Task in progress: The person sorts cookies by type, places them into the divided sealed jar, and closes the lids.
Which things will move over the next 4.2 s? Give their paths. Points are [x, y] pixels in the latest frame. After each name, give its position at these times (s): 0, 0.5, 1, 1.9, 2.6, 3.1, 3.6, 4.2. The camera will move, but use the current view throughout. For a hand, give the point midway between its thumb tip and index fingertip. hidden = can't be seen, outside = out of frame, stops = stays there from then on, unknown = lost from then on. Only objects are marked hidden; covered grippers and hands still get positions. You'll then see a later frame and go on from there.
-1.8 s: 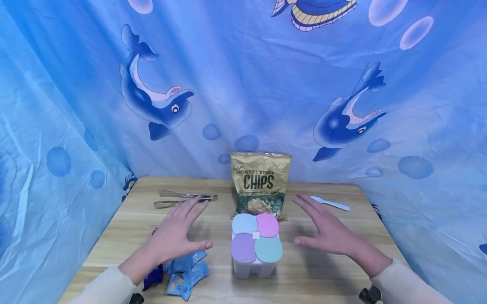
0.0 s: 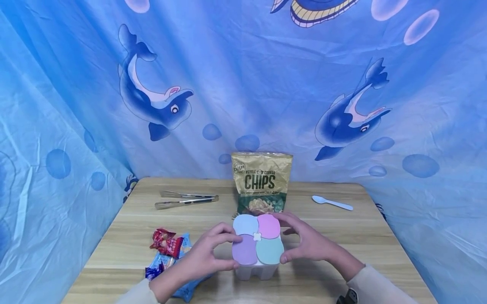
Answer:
purple jar lid: [245, 249] [244, 249] [244, 247] [253, 239] stops
left hand: [237, 255] [237, 256] [237, 254] [241, 231] stops
right hand: [272, 237] [272, 237] [271, 238] [269, 239] [272, 231] [264, 240] [257, 250] [256, 251]

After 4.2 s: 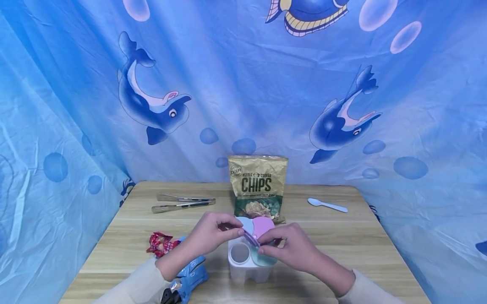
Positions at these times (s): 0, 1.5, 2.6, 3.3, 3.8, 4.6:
red cookie packet: [157, 241] [157, 241] [158, 240] [157, 232] [192, 227] [232, 239]
left hand: [239, 231] [148, 234] [151, 238] [149, 231] [182, 226] [224, 239]

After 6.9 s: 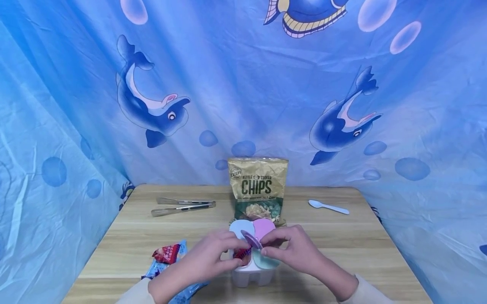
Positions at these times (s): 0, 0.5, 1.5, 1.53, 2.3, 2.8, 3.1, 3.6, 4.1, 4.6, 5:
red cookie packet: [167, 254] [167, 254] [167, 254] [167, 254] [167, 254] [167, 251] [166, 249] [172, 237] [204, 243] [228, 247] [229, 245]
left hand: [242, 258] [242, 265] [173, 241] [170, 241] [155, 252] [156, 254] [156, 251] [164, 236] [194, 239] [217, 245] [222, 250]

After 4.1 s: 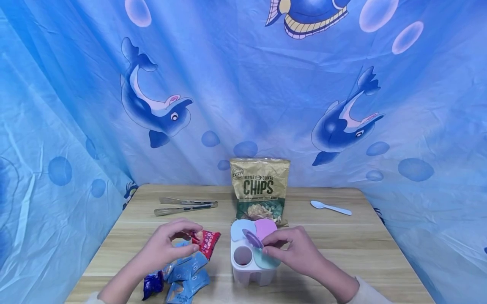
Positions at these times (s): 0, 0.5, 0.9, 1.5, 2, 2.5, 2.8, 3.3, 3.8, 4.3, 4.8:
red cookie packet: [205, 242] [229, 246] [232, 245] [237, 249] [240, 251] [242, 253] [242, 253] [244, 252] [243, 253] [247, 253] [247, 255]
left hand: [195, 239] [219, 245] [223, 250] [233, 254] [240, 257] [244, 261] stops

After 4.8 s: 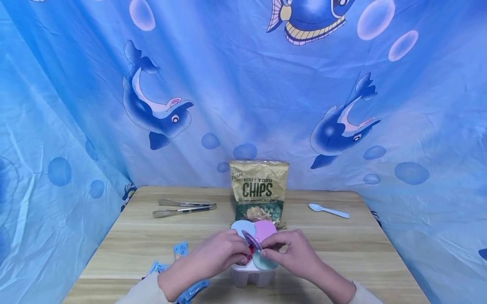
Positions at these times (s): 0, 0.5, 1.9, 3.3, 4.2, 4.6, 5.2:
dark blue cookie packet: [151, 277] [151, 277] [151, 277] [155, 284] [153, 285] [152, 285] [156, 265]
left hand: [245, 262] [242, 263] [189, 247] [148, 280] [145, 278] [144, 281] [148, 265]

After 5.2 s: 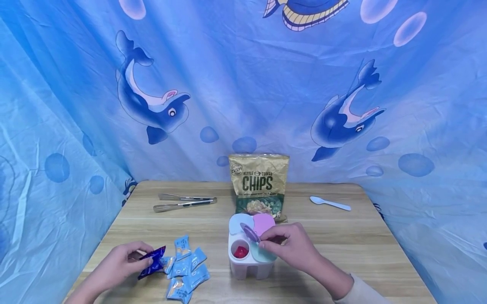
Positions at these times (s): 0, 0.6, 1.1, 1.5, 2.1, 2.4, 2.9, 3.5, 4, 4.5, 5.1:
dark blue cookie packet: [152, 262] [195, 237] [220, 235] [232, 235] [238, 237] [239, 235] [238, 244] [241, 248] stops
left hand: [148, 260] [187, 236] [210, 234] [221, 234] [225, 237] [226, 236] [230, 245] [237, 249] [241, 254] [241, 255] [240, 263]

